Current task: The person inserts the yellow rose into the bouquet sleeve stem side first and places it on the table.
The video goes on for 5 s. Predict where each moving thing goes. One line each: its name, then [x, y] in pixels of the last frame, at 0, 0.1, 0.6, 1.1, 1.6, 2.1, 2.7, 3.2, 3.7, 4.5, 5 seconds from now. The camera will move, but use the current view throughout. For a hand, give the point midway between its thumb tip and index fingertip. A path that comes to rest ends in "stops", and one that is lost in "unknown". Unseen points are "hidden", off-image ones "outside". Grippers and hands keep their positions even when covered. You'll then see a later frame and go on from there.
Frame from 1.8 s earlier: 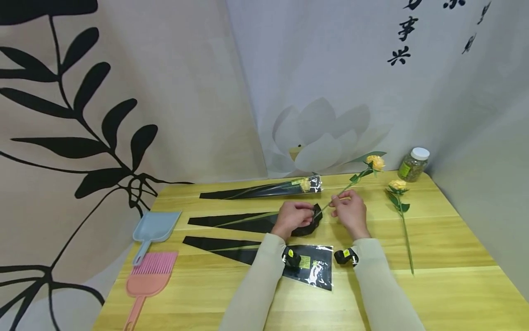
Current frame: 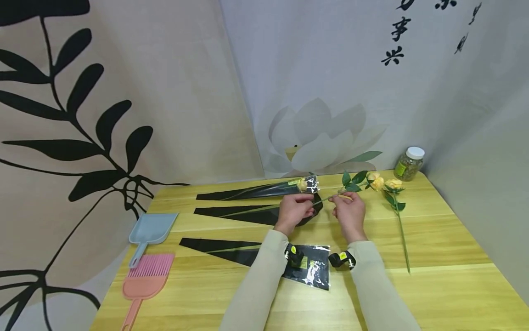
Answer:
yellow rose: [341, 193] [342, 193] [333, 194] [329, 195] [329, 194] [325, 196] [322, 194] [322, 196] [320, 195] stops
left hand: [309, 199] [309, 199] [309, 198] [309, 197] [309, 197] [311, 195] [310, 193] [309, 195] [310, 192] stops
right hand: [330, 195] [331, 195] [321, 198] [319, 198] [327, 192] [322, 195] [328, 191] [330, 192] [327, 194] [319, 194] [326, 190]

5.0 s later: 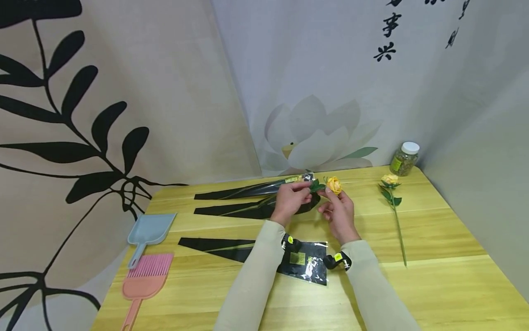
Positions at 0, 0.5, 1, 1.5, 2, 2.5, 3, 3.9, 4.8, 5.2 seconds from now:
yellow rose: [315, 189] [314, 189] [315, 187] [314, 189] [312, 192] [316, 195] [315, 196] [313, 197] [307, 203] [306, 204]
right hand: [322, 187] [320, 187] [330, 182] [331, 185] [326, 190] [318, 193] [315, 195] [312, 197] [304, 198] [303, 199]

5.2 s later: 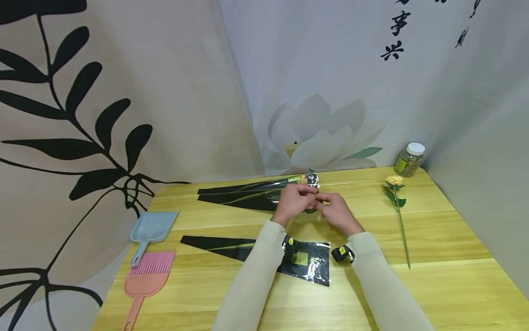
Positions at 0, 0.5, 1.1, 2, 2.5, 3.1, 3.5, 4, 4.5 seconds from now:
yellow rose: [309, 204] [308, 204] [290, 204] [282, 203] stops
black and clear bouquet sleeve: [250, 250] [250, 250] [250, 250] [250, 250] [250, 250] [250, 250] [265, 264] [267, 268] [267, 264]
left hand: [312, 194] [314, 194] [287, 191] [281, 203] [278, 211] [279, 243] [277, 254] [281, 250] [281, 250]
right hand: [306, 199] [311, 195] [315, 196] [315, 194] [322, 200] [314, 223] [303, 241] [312, 247] [314, 237]

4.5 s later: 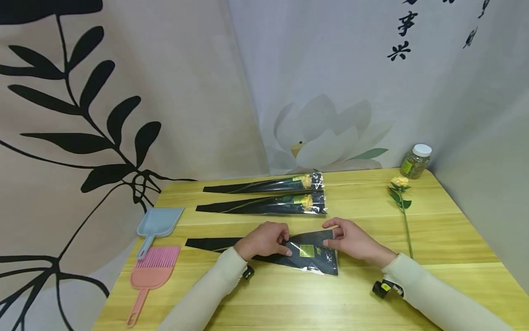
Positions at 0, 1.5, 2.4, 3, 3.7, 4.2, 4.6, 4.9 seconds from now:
black and clear bouquet sleeve: [269, 253] [267, 247] [260, 249] [263, 245] [263, 238] [260, 237] stops
left hand: [284, 247] [307, 238] [315, 239] [313, 241] [313, 236] stops
right hand: [317, 235] [323, 243] [316, 245] [321, 241] [324, 239] [325, 239] [336, 224] [360, 212]

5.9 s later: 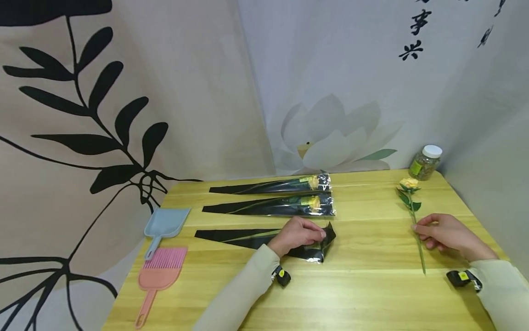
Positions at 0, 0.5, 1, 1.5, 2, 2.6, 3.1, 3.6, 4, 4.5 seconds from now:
yellow rose: [416, 222] [416, 220] [406, 216] [383, 201] [366, 195] [361, 195] [360, 198] [363, 202] [359, 206] [357, 207]
left hand: [321, 235] [321, 235] [321, 234] [321, 235] [321, 234] [321, 234] [322, 228] [325, 224] [329, 218] [326, 217]
right hand: [410, 226] [407, 228] [392, 222] [367, 207] [349, 198] [343, 205] [343, 207] [340, 212] [336, 215] [341, 210]

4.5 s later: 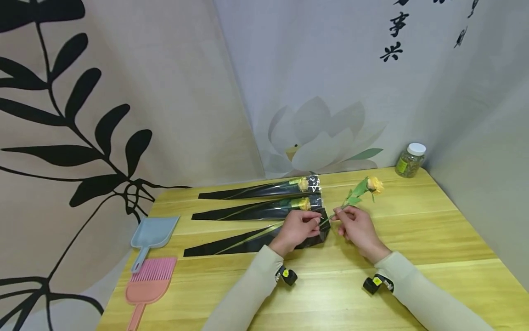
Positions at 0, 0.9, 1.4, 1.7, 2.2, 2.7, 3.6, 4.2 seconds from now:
yellow rose: [341, 211] [336, 216] [332, 218] [331, 218] [331, 217] [327, 219] [324, 218] [323, 215]

